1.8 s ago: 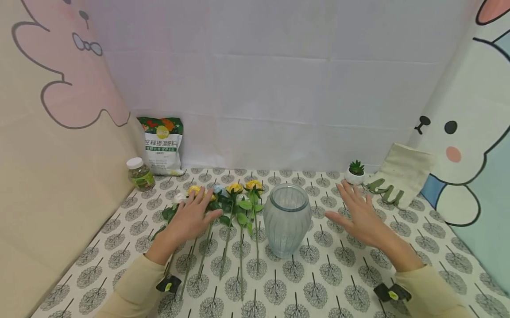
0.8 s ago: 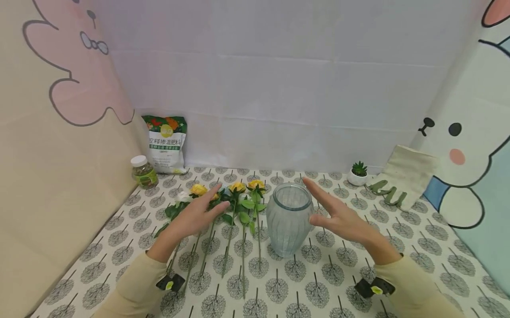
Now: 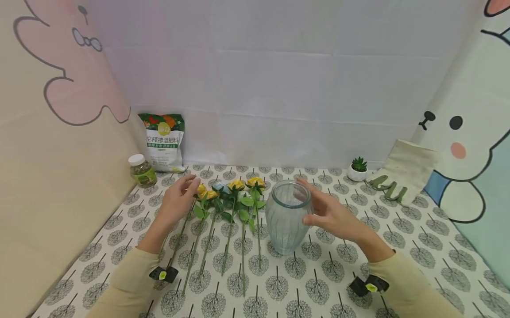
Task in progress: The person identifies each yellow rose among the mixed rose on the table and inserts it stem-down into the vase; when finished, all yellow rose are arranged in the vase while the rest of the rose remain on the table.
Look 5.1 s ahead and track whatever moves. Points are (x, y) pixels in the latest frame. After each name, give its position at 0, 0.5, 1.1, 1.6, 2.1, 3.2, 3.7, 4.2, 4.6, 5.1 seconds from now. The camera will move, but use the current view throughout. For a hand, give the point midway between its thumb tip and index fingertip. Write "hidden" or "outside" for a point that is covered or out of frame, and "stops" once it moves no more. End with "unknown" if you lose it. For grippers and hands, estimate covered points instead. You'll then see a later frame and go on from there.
yellow rose: (200, 189) (200, 189) (200, 189) (198, 189) (200, 186) (172, 151) (152, 145) (147, 134) (153, 125) (169, 125)
left hand: (196, 177) (191, 187) (186, 202) (188, 208) (189, 206) (179, 177) (169, 166) (171, 155) (177, 145) (191, 145)

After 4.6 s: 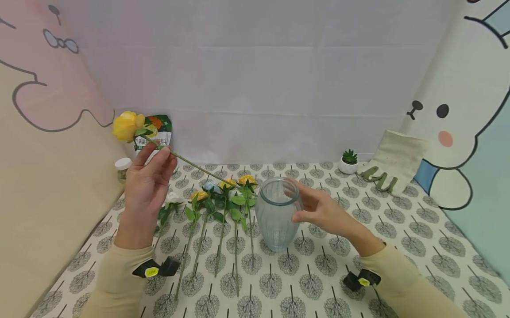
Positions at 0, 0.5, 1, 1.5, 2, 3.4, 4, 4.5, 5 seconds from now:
yellow rose: (126, 126) (143, 125) (175, 128) (193, 133) (209, 137) (253, 150) (260, 156) (255, 158) (255, 157)
left hand: (160, 147) (175, 146) (204, 150) (220, 156) (233, 162) (262, 181) (263, 178) (261, 178) (253, 178)

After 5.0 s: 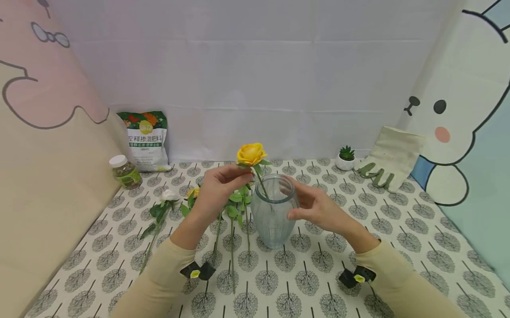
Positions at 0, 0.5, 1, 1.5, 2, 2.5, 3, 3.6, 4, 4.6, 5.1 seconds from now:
yellow rose with dark leaves: (194, 193) (194, 193) (194, 193) (194, 193) (192, 193) (180, 177) (167, 164) (164, 158) (161, 158) (157, 156) (155, 152)
left hand: (249, 175) (206, 172) (187, 188) (186, 198) (189, 204) (181, 187) (169, 176) (170, 170) (167, 169) (164, 170) (164, 166)

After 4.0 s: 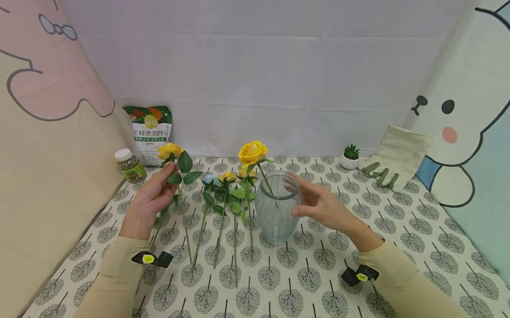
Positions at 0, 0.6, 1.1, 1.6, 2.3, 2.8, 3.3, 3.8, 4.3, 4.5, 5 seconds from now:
yellow rose with dark leaves: (170, 151) (167, 149) (165, 145) (156, 142) (149, 133) (139, 125) (153, 122) (176, 118) (202, 127) (211, 128) (227, 131)
left hand: (173, 164) (170, 165) (170, 160) (164, 157) (165, 144) (157, 133) (171, 129) (191, 128) (215, 134) (222, 135) (236, 141)

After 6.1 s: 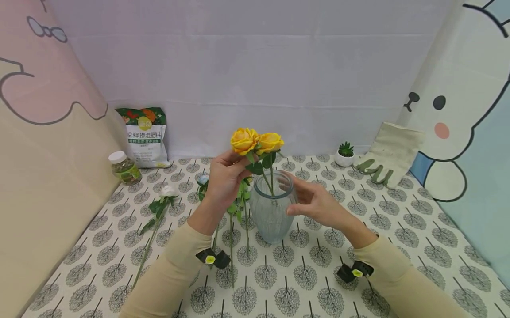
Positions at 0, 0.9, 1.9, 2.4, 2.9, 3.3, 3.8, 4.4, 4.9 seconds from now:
yellow rose with dark leaves: (245, 140) (255, 147) stops
left hand: (249, 153) (261, 162) (264, 167) (255, 166) (211, 165) (203, 172) (211, 192) (220, 201) (217, 196)

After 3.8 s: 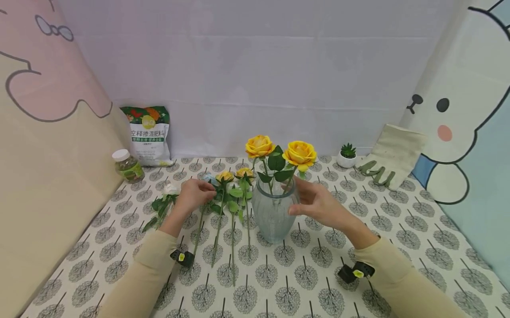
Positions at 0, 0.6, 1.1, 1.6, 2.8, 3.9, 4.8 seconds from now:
pale yellow rose with dark leaves: (225, 177) (225, 177) (223, 171) (210, 159) (199, 152) (187, 144) (179, 145)
left hand: (213, 191) (221, 201) (219, 195) (214, 182) (210, 172) (202, 168) (192, 162)

